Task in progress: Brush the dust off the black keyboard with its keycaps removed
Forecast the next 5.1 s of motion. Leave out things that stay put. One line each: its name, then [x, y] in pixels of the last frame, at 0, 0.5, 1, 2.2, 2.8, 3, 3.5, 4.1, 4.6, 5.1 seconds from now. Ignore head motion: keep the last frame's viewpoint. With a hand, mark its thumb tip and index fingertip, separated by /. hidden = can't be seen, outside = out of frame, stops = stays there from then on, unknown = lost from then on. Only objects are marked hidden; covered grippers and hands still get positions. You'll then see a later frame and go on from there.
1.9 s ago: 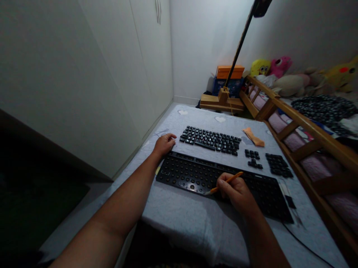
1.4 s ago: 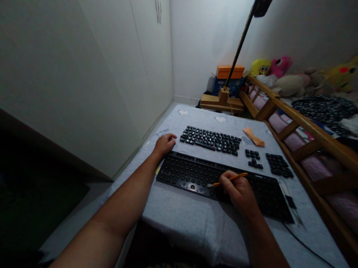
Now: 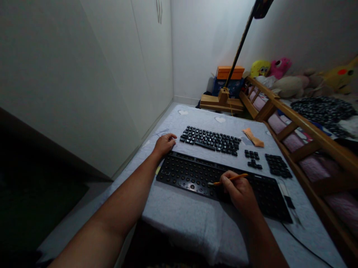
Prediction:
orange-handled paintbrush: [228, 179] [230, 185] [232, 180] [237, 187] [235, 181] [236, 179] [238, 179] [229, 175] [229, 176] [238, 178]
right hand: [222, 176]/[222, 186] [223, 181]/[227, 193] [225, 176]/[223, 184] [230, 181]/[233, 193] [230, 177]/[228, 184] [230, 176]/[226, 179] [232, 175]/[228, 177] [224, 173]/[220, 174] [224, 174]/[220, 174] [234, 174]/[230, 177]

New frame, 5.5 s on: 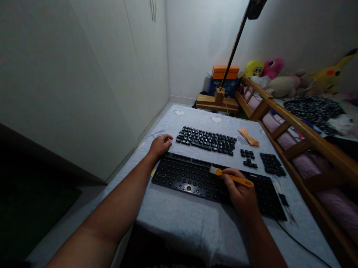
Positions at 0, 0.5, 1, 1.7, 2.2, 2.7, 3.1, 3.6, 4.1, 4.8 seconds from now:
orange-handled paintbrush: [231, 177] [234, 178] [228, 177] [229, 178] [243, 179] [236, 179] [245, 180] [239, 179] [237, 180] [241, 177]
right hand: [226, 175]/[222, 175] [230, 174]/[226, 177] [224, 176]/[220, 176] [225, 175]/[221, 176] [237, 175]/[233, 177] [230, 175]/[227, 177] [238, 176]/[234, 178] [234, 176]/[230, 178] [232, 176]/[228, 178] [236, 174]/[232, 177]

